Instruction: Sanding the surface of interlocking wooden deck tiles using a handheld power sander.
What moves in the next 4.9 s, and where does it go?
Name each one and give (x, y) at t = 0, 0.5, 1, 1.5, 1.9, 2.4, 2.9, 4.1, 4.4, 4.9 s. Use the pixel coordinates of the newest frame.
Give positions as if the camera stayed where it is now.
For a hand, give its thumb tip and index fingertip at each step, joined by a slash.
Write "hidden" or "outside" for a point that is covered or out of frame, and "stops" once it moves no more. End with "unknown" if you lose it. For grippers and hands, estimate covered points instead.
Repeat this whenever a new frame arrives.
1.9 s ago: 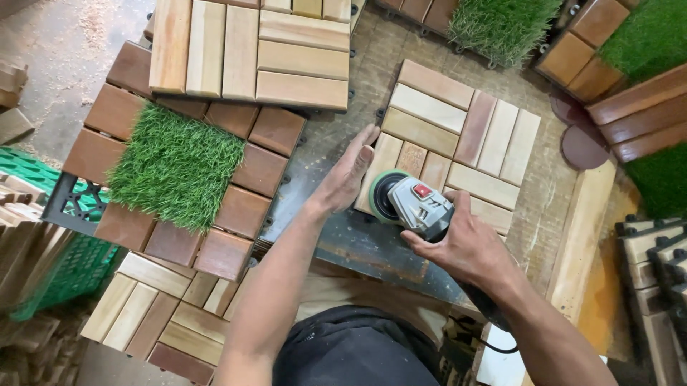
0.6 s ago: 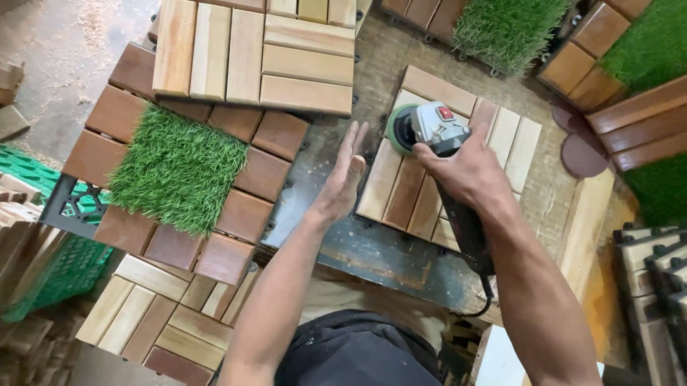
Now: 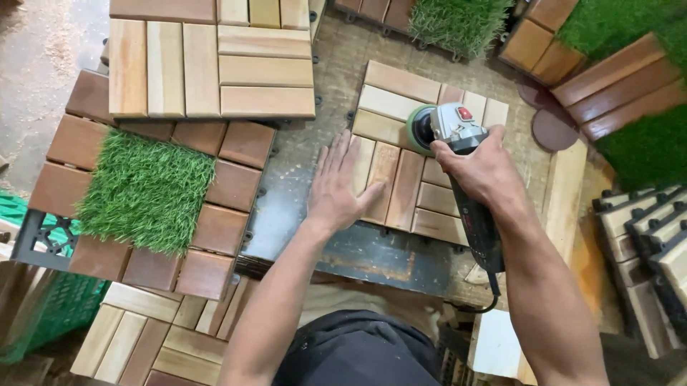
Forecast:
handheld power sander with green pad: (464, 152) (495, 176) (482, 220) (474, 263) (511, 275) (529, 248) (502, 216) (529, 269) (518, 269) (493, 267)
left hand: (385, 188)/(358, 140) (381, 178)/(365, 142) (391, 177)/(381, 141) (391, 175)/(381, 141) (407, 191)/(389, 140) (421, 198)/(401, 152) (414, 183)/(393, 142) (418, 186)/(396, 149) stops
right hand: (433, 148)/(483, 139) (464, 170)/(513, 163) (454, 220)/(498, 205) (445, 265)/(488, 249) (483, 271)/(524, 264) (503, 238)/(547, 239) (473, 206)/(523, 201) (496, 257)/(544, 258) (490, 261)/(533, 258) (466, 267)/(508, 257)

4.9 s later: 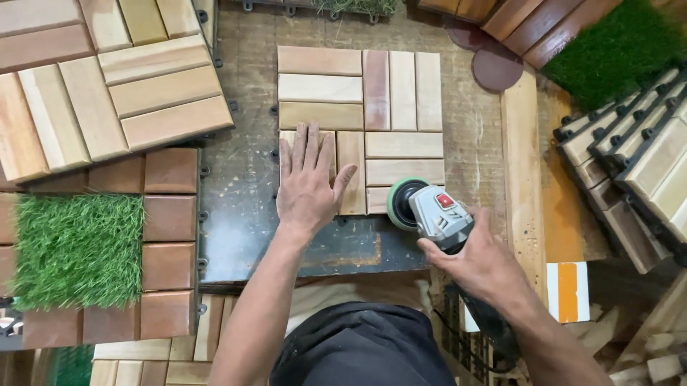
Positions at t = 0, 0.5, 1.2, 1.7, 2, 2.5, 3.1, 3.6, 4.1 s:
handheld power sander with green pad: (451, 234) (476, 194) (445, 173) (451, 170) (438, 155) (483, 173) (517, 211) (520, 210) (514, 189)
light wooden slatted deck tile: (364, 131) (363, 130) (361, 130) (363, 131) (366, 132) (362, 133) (411, 185) (411, 185) (407, 180)
left hand: (358, 168)/(330, 135) (359, 168)/(330, 137) (357, 167)/(329, 137) (358, 167)/(329, 135) (348, 163)/(311, 131) (367, 92)/(332, 52) (403, 143)/(357, 104) (407, 134)/(376, 107) (402, 108)/(371, 106)
right hand: (420, 242)/(466, 218) (443, 197)/(493, 185) (412, 177)/(464, 155) (423, 173)/(468, 153) (417, 158)/(456, 134) (464, 175)/(503, 149) (492, 213)/(525, 173) (486, 208)/(526, 170) (482, 195)/(513, 151)

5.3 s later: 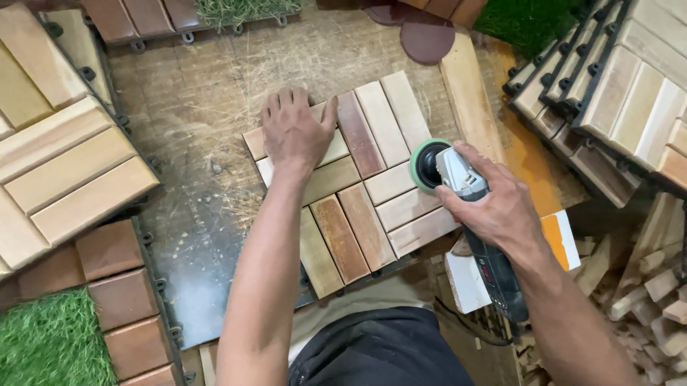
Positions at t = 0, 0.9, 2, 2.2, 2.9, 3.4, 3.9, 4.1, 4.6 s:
handheld power sander with green pad: (470, 191) (454, 175) (430, 180) (454, 172) (418, 207) (474, 186) (420, 232) (438, 235) (439, 254)
left hand: (335, 102)/(308, 107) (322, 100)/(308, 108) (314, 94)/(309, 102) stops
right hand: (439, 192)/(459, 147) (423, 179)/(440, 132) (402, 179)/(416, 131) (425, 168)/(440, 123) (390, 211)/(403, 153) (445, 183)/(460, 142) (394, 239)/(404, 179) (411, 241)/(424, 184) (413, 266)/(424, 205)

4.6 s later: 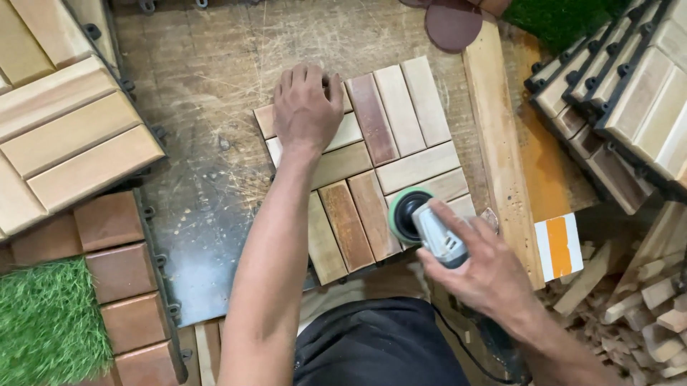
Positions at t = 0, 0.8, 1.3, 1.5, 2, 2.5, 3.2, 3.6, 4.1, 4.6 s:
handheld power sander with green pad: (451, 250) (498, 214) (457, 234) (441, 231) (480, 199) (494, 200) (485, 263) (450, 273) (503, 239) (489, 240)
left hand: (335, 76)/(325, 83) (334, 77)/(325, 85) (335, 77)/(325, 85) (335, 77)/(325, 86) (335, 77)/(325, 86) (335, 76)/(325, 85) (336, 77)/(326, 86) (337, 78)/(327, 87) (378, 135)/(348, 87) (409, 266)/(406, 214)
right hand: (424, 260)/(439, 198) (468, 208)/(488, 163) (428, 239)/(446, 182) (414, 238)/(431, 179) (449, 198)/(470, 149) (467, 199)/(486, 153) (456, 264)/(476, 210) (424, 282)/(439, 222) (475, 238)/(495, 192) (460, 241)/(479, 190)

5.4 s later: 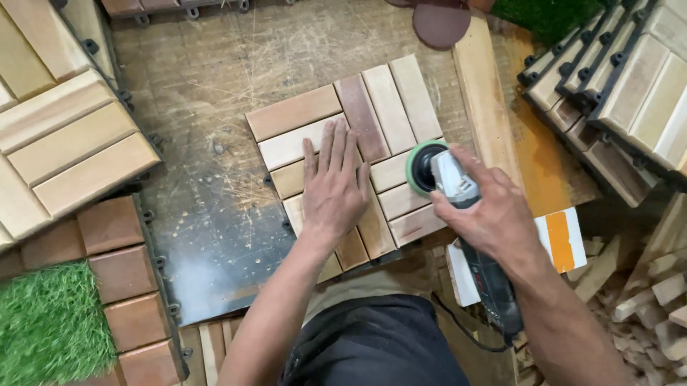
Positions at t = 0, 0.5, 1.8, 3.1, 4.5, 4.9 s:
handheld power sander with green pad: (464, 196) (473, 163) (390, 82) (404, 104) (434, 135) (466, 123)
light wooden slatted deck tile: (367, 165) (364, 167) (358, 167) (353, 151) stops
left hand: (367, 165)/(353, 129) (360, 156)/(330, 118) (321, 133)/(297, 99) (318, 107)/(303, 76) stops
right hand: (436, 198)/(453, 145) (442, 163)/(459, 119) (353, 72)/(367, 24) (366, 104)/(378, 51) (401, 140)/(415, 88) (427, 125)/(449, 75)

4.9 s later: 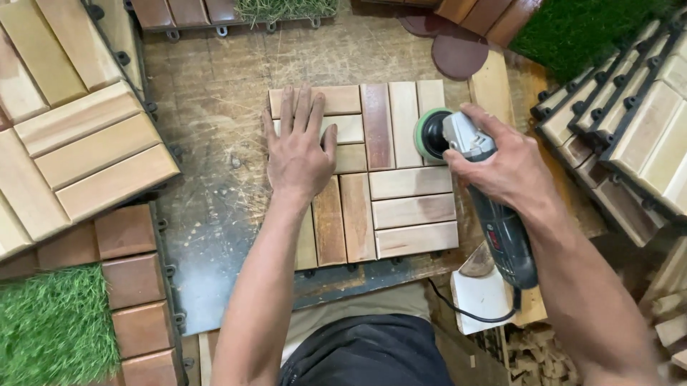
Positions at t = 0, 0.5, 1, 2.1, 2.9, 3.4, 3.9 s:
handheld power sander with green pad: (481, 157) (446, 105) (476, 171) (467, 144) (473, 109) stops
right hand: (442, 155)/(466, 109) (420, 92)/(434, 44) (446, 167)/(466, 118) (434, 150)/(453, 99) (450, 99)/(461, 46) (450, 92)/(459, 42) (449, 93)/(458, 43)

